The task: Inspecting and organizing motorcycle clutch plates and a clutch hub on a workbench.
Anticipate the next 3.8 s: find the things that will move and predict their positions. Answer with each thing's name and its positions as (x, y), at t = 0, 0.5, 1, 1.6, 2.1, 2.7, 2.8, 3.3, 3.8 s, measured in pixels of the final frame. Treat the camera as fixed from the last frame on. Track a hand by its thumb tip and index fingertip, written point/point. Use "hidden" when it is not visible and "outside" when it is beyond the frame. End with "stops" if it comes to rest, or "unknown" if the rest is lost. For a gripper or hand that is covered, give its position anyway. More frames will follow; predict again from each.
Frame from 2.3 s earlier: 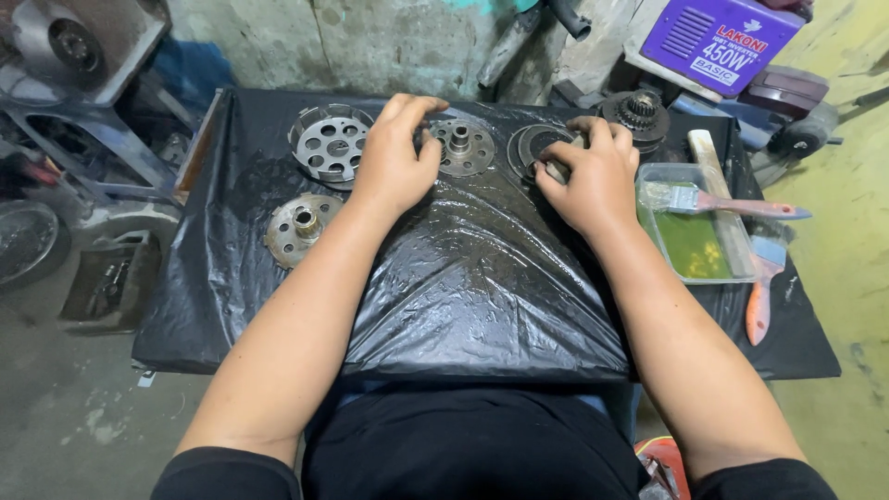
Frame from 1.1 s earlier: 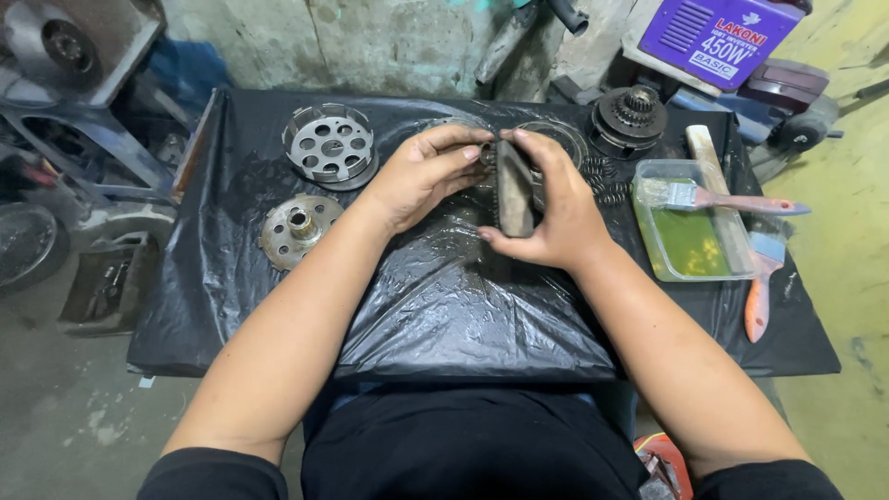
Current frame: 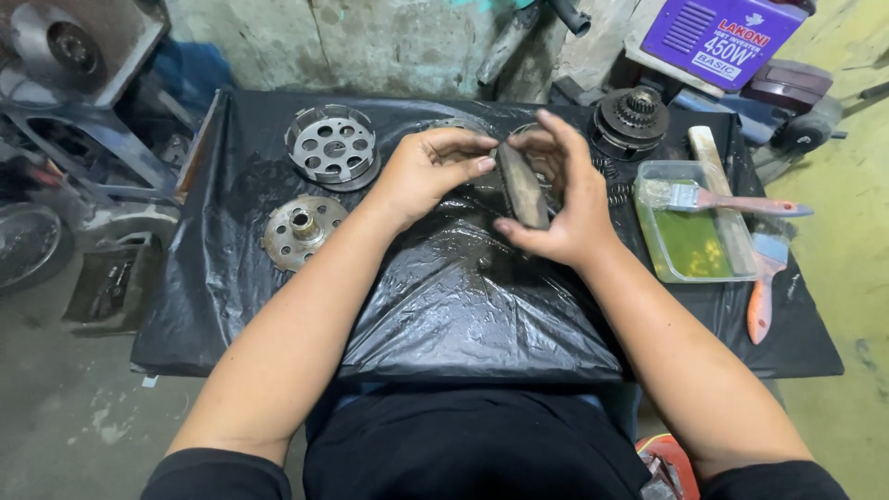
wooden block scrub brush: (521, 186) (522, 182) (532, 183) (536, 177) (516, 205) (520, 187) (525, 173) (552, 170) (556, 165)
left hand: (494, 164)/(493, 137) (497, 165)/(495, 138) (497, 168)/(499, 145) (501, 171)/(509, 153) (498, 155)/(500, 146) (499, 161)/(498, 139) (494, 162)/(499, 145) (498, 166)/(509, 147) (495, 161)/(495, 137)
right hand: (492, 229)/(544, 112) (491, 217)/(541, 118) (524, 209)/(542, 112) (568, 172)/(540, 116) (485, 236)/(500, 152) (499, 215)/(532, 124) (540, 184)/(538, 116) (612, 125)/(537, 116) (619, 126)/(553, 107)

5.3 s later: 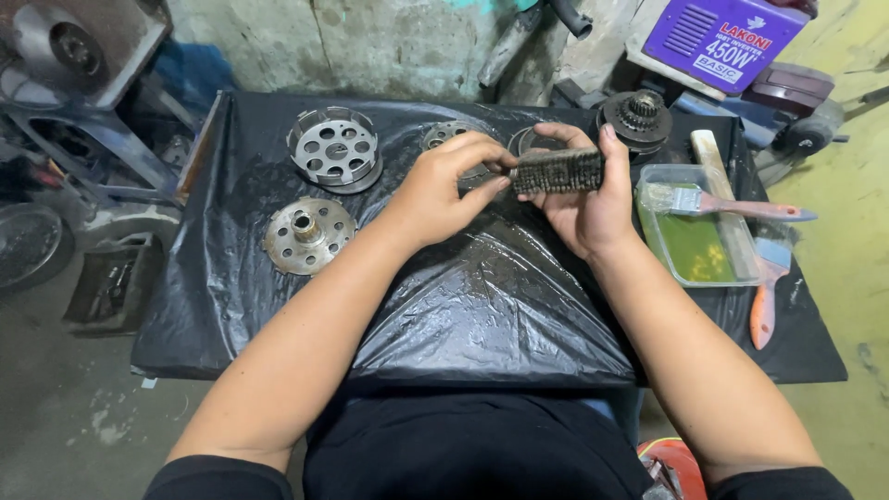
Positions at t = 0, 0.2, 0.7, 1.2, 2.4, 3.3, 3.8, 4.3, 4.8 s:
right hand: (611, 130)/(541, 126) (597, 137)/(532, 137) (596, 136)/(534, 132) (607, 133)/(541, 130) (604, 135)/(537, 135) (619, 133)/(543, 131) (613, 133)/(540, 133) (615, 133)/(543, 136) (609, 135)/(536, 144)

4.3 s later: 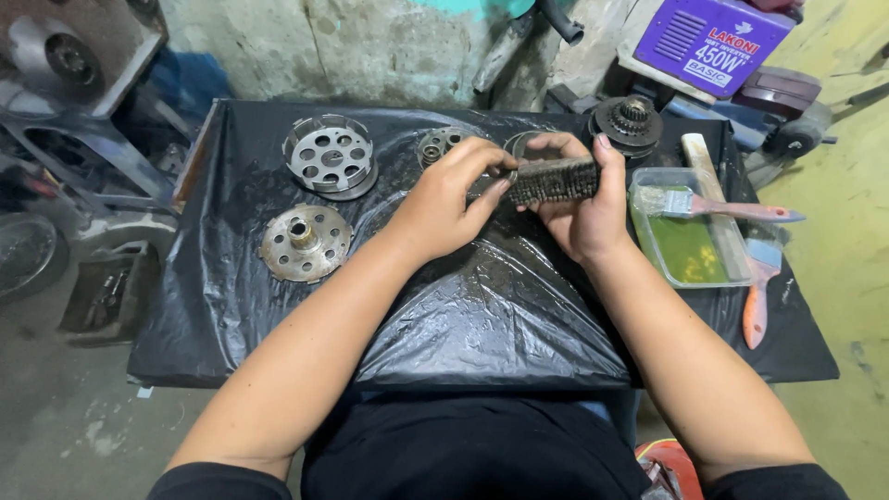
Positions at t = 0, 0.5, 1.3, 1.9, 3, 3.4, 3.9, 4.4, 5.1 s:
wooden block scrub brush: (554, 182) (550, 184) (553, 181) (549, 180) (527, 188) (528, 206) (545, 180) (530, 181) (542, 189)
small metal ring washer: (511, 176) (509, 175) (511, 175) (508, 177) (505, 169) (505, 163) (497, 161) (499, 162) (506, 173)
left hand: (505, 179)/(511, 166) (504, 180)/(508, 166) (503, 182)/(509, 167) (502, 183)/(510, 167) (498, 177)/(506, 160) (502, 168)/(506, 148) (491, 160)/(500, 143) (498, 161)/(502, 144) (507, 182)/(506, 156)
right hand: (607, 137)/(537, 141) (601, 140)/(530, 149) (602, 137)/(531, 153) (599, 140)/(534, 144) (548, 199)/(524, 157) (508, 228)/(518, 160) (588, 177)/(551, 131) (552, 204)/(540, 141) (589, 163)/(527, 148)

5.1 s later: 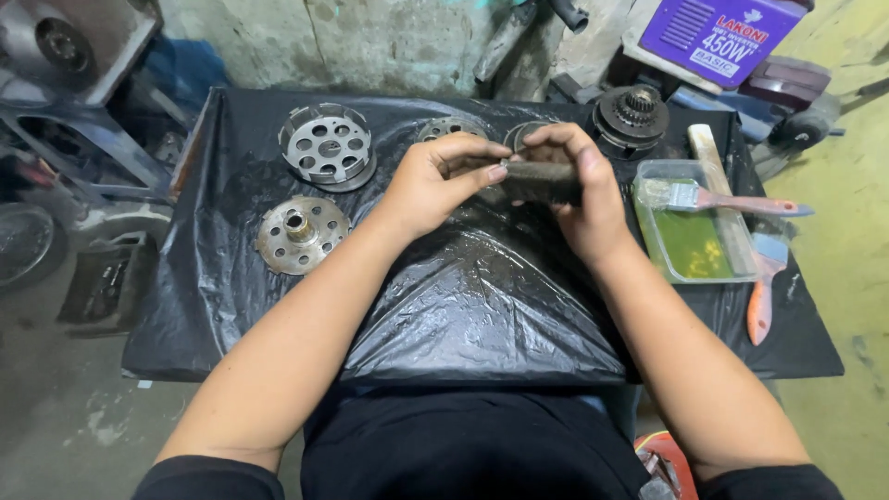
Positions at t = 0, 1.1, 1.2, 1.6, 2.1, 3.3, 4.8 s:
wooden block scrub brush: (542, 181) (526, 195) (520, 205) (527, 195) (528, 181) (532, 171) (518, 206)
left hand: (506, 173)/(504, 147) (493, 155)/(497, 152) (490, 152)/(495, 154) (497, 159)/(497, 149) (500, 163)/(500, 145) (504, 167)/(500, 147) (506, 158)/(501, 143)
right hand: (590, 153)/(526, 138) (507, 222)/(516, 155) (488, 238)/(508, 165) (505, 215)/(518, 153) (535, 193)/(523, 143) (564, 163)/(542, 130) (483, 237)/(518, 171)

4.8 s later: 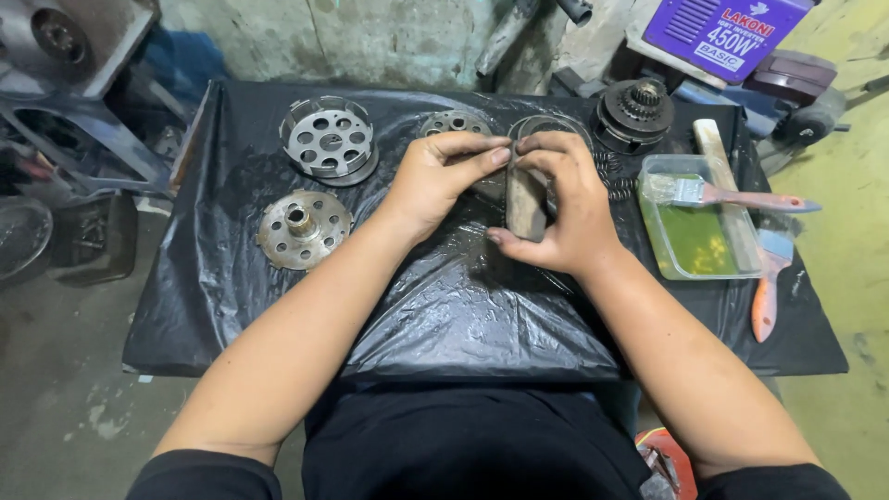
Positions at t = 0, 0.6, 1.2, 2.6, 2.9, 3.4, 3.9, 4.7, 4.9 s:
wooden block scrub brush: (524, 201) (541, 183) (539, 162) (536, 179) (518, 199) (504, 221) (515, 195) (488, 235) (502, 217)
small metal ring washer: (510, 150) (514, 158) (512, 165) (491, 155) (486, 165) (474, 180) (478, 195) hidden hidden
left hand: (511, 153)/(507, 137) (510, 163)/(516, 149) (509, 172)/(521, 149) (501, 158)/(501, 127) (489, 140)/(496, 129) (472, 131)/(486, 131) (479, 141)/(503, 132) (472, 152)/(490, 127) (503, 172)/(527, 144)
right hand: (487, 232)/(524, 165) (524, 193)/(535, 144) (568, 151)/(541, 128) (494, 205)/(534, 139) (479, 232)/(509, 155) (465, 256)/(485, 171) (478, 217)/(516, 139) (460, 269)/(481, 200) (470, 239)/(502, 178)

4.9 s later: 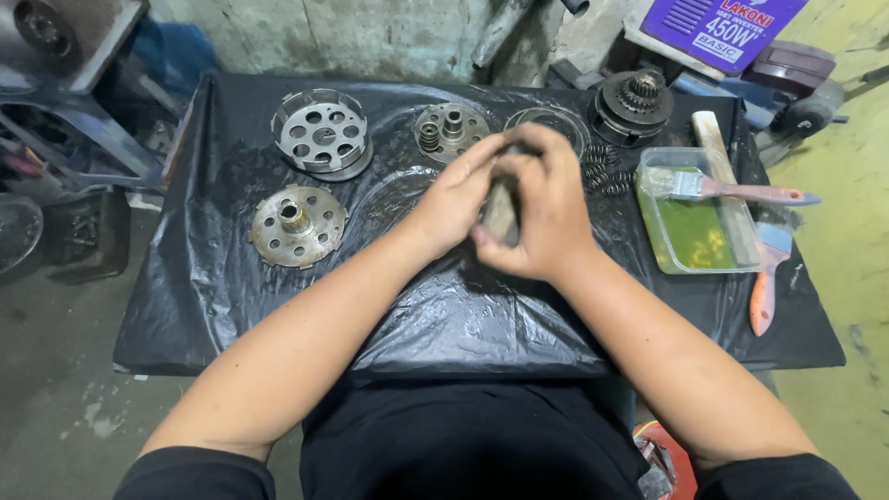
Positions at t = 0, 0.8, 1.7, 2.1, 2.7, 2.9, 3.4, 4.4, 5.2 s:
wooden block scrub brush: (500, 211) (522, 186) (491, 231) (545, 159) (568, 145) (573, 146) (576, 143) (587, 151) (566, 149)
small metal ring washer: hidden hidden hidden (490, 202) (460, 191) (456, 170) (476, 148) (491, 147) (501, 149)
left hand: (501, 165)/(525, 136) (502, 158)/(521, 118) (494, 174)/(507, 110) (498, 157)/(517, 118) (468, 133)/(484, 127) (454, 160)/(476, 105) (476, 156)/(480, 111) (489, 141)/(500, 133) (504, 156)/(509, 133)
right hand: (468, 234)/(499, 171) (497, 200)/(528, 151) (456, 270)/(480, 200) (532, 162)/(549, 132) (618, 126)/(547, 127) (632, 122)/(559, 124) (669, 109)/(566, 122) (655, 103)/(579, 130) (592, 121)/(549, 117)

